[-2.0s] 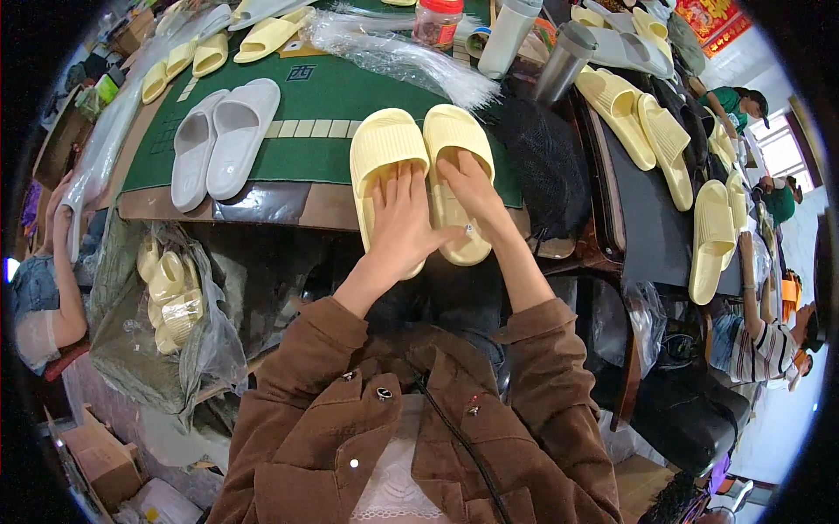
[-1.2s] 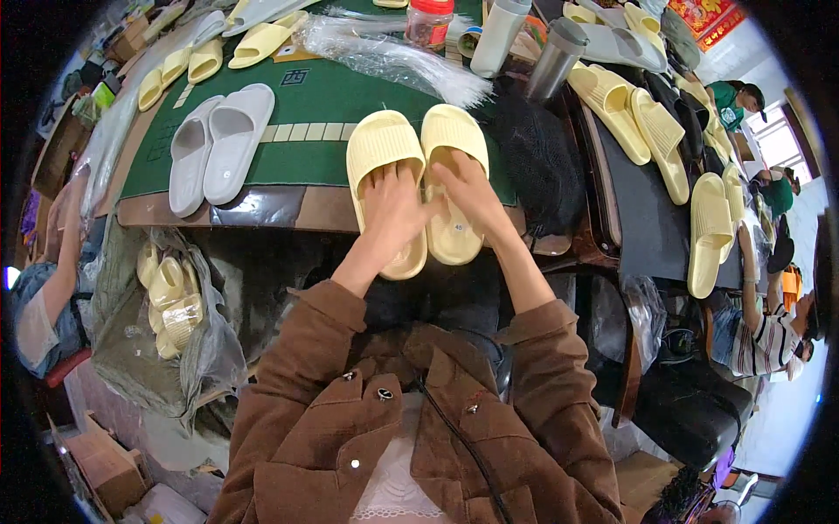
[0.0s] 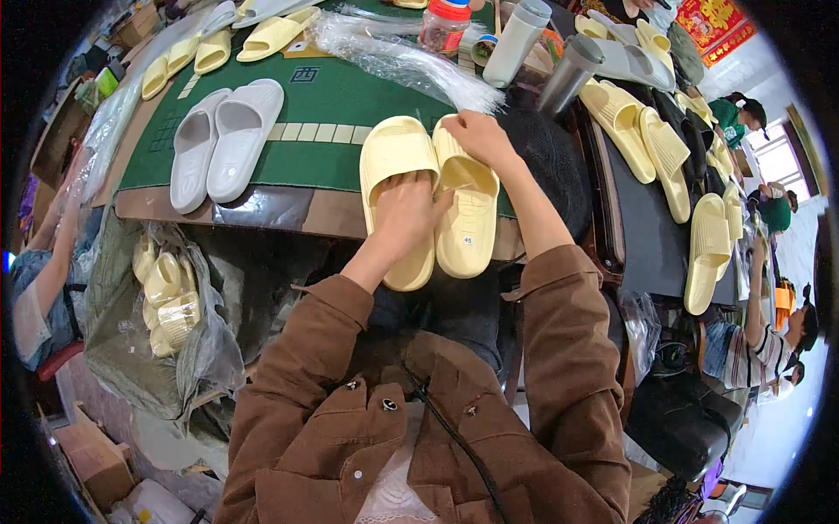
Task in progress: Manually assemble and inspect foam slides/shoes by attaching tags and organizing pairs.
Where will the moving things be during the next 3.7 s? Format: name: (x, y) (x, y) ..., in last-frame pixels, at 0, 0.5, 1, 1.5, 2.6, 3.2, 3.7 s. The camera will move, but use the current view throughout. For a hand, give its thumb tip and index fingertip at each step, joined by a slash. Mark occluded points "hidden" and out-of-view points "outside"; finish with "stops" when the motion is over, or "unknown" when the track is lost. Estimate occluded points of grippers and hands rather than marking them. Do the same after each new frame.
thin clear plastic tag fastener: (448, 118) (417, 118) (434, 120) (450, 108) (440, 120) (446, 120) hidden
left hand: (452, 194)/(425, 178) (451, 196)/(428, 184) (443, 209)/(429, 183) (440, 117)/(445, 107) (433, 125)/(434, 123) stops
right hand: (445, 121)/(455, 125) (413, 123)/(420, 120) (432, 112)/(434, 112) (450, 110)/(448, 117) (445, 118)/(447, 117) (453, 114)/(453, 113) (463, 107)/(451, 102)

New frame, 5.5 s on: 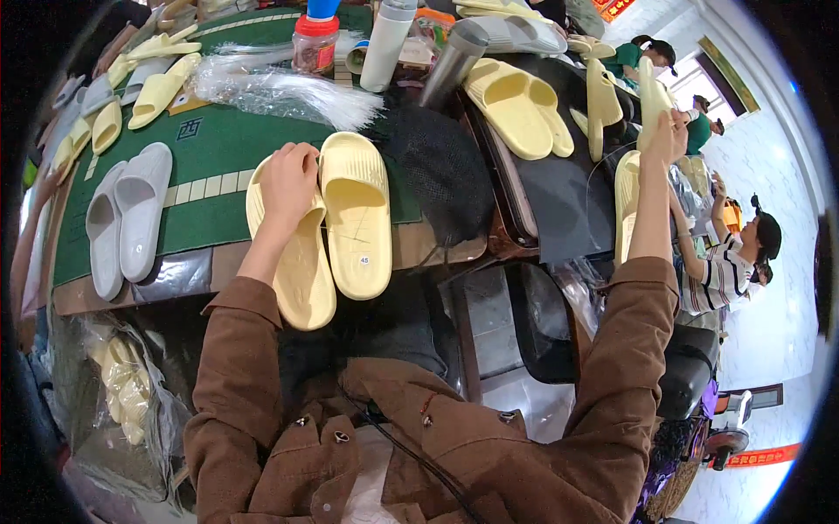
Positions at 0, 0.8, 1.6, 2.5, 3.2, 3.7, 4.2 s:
yellow foam slide (left foot): (294, 244) (296, 246) (275, 227) (114, 216) (104, 224) stops
yellow foam slide (right foot): (355, 214) (355, 214) (354, 204) (159, 184) (142, 191) stops
yellow foam slide (left foot): (600, 107) (579, 178) (567, 203) (555, 222) (318, 235) (275, 230) (286, 218)
yellow foam slide (right foot): (652, 105) (641, 186) (568, 150) (576, 181) (362, 182) (338, 208) (286, 249)
left hand: (316, 154)/(318, 153) (325, 161)/(330, 152) (343, 238)/(329, 201) (144, 214)/(140, 187) (201, 222)/(196, 196) (274, 226)/(256, 182) (320, 199)/(312, 164)
right hand: (665, 112)/(670, 110) (605, 202)/(606, 177) (590, 177)/(592, 157) (582, 202)/(582, 191) (344, 192)/(363, 202) (351, 206)/(334, 194) (552, 131)/(549, 123)

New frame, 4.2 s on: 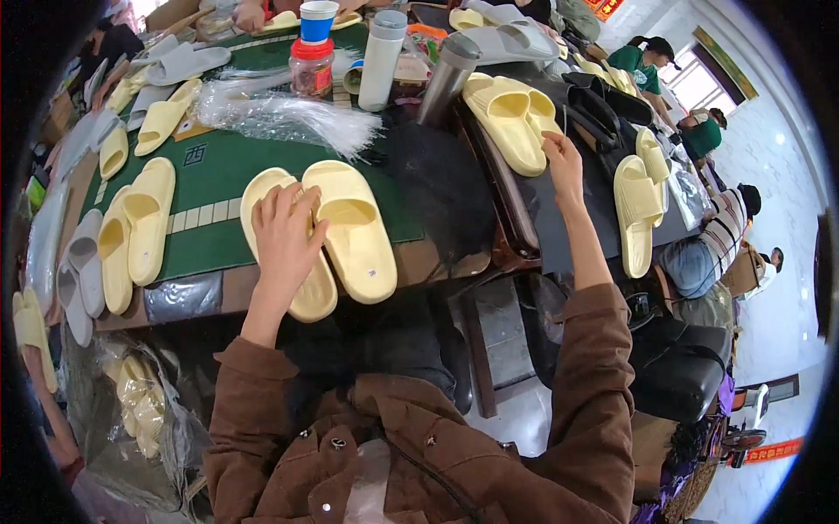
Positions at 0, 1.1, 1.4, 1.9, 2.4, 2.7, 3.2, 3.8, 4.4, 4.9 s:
yellow foam slide (left foot): (288, 244) (287, 242) (272, 254) (238, 273) (238, 270) (239, 270) (229, 269) (229, 269) (229, 267) (89, 250)
yellow foam slide (right foot): (350, 229) (350, 229) (350, 229) (350, 229) (350, 229) (350, 229) (350, 229) (350, 229) (289, 256) (143, 233)
yellow foam slide (left foot): (505, 123) (520, 180) (489, 226) (341, 244) (312, 248) (317, 239) (319, 242) (319, 242) (322, 248) (331, 240)
yellow foam slide (right foot): (540, 115) (555, 162) (532, 199) (399, 203) (368, 219) (371, 210) (373, 217) (374, 218) (372, 208) (373, 205)
left hand: (321, 223)/(311, 189) (302, 226)/(304, 192) (294, 236)/(296, 202) (261, 253)/(260, 219) (262, 249)/(256, 218) (273, 241)/(266, 207) (279, 257)/(277, 224) (305, 293)/(300, 262) (289, 265)/(263, 238) (127, 240)/(118, 231)
right hand: (544, 139)/(541, 131) (534, 153)/(543, 153) (515, 190)/(524, 189) (371, 209)/(386, 202) (352, 215)/(360, 208) (351, 212)/(356, 191) (422, 177)/(406, 163) (395, 194)/(387, 189) (354, 223)/(357, 198) (362, 212)/(362, 205)

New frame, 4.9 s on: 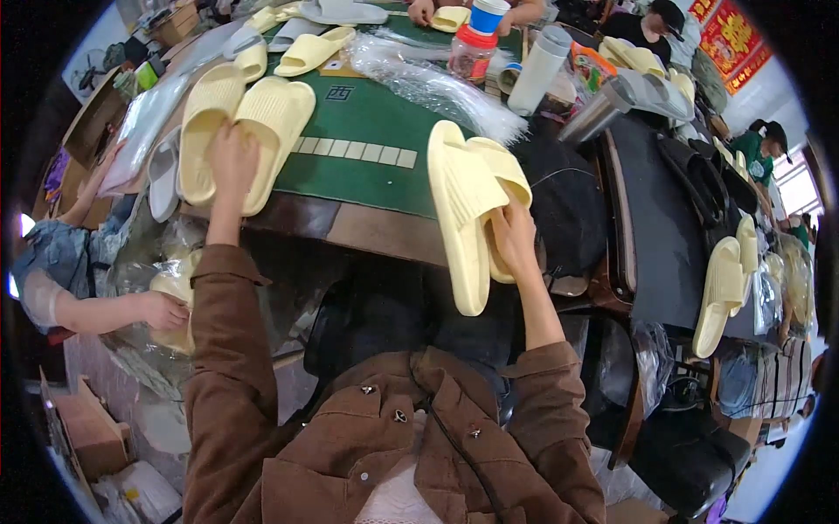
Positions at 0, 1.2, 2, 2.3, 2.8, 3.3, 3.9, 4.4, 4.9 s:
yellow foam slide (left foot): (461, 214) (384, 191) (397, 206) (396, 209) (398, 216) stops
yellow foam slide (right foot): (503, 199) (469, 202) (473, 229) (471, 239) stops
thin clear plastic tag fastener: hidden hidden (456, 137) (445, 149) (450, 147) (441, 144) (443, 143) (447, 160) (437, 138)
left hand: (251, 141)/(243, 130) (454, 217)/(451, 184) (451, 234)/(455, 203) (442, 181)/(443, 165) (440, 155)/(439, 151) (430, 120)/(438, 121) (435, 134)/(434, 133) (442, 139)/(438, 141) (421, 121)/(417, 123)
right hand: (492, 202)/(492, 196) (508, 197)/(504, 180) (452, 152)/(451, 149) (443, 156)/(445, 154) (455, 142)/(458, 145) (448, 140)/(447, 146) (452, 143)/(453, 144) stops

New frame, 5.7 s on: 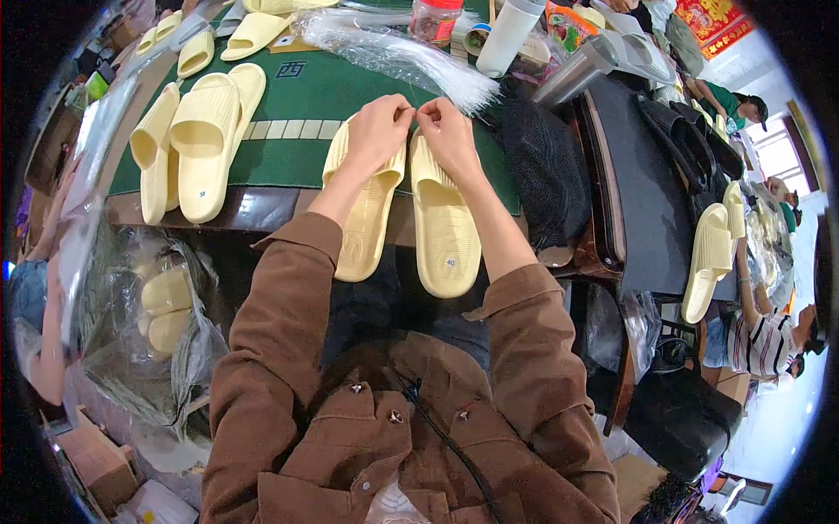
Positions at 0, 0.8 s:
thin clear plastic tag fastener: (417, 113) (458, 114)
left hand: (406, 108)/(403, 110) (400, 98)/(406, 93)
right hand: (422, 114)/(423, 113) (465, 114)/(466, 118)

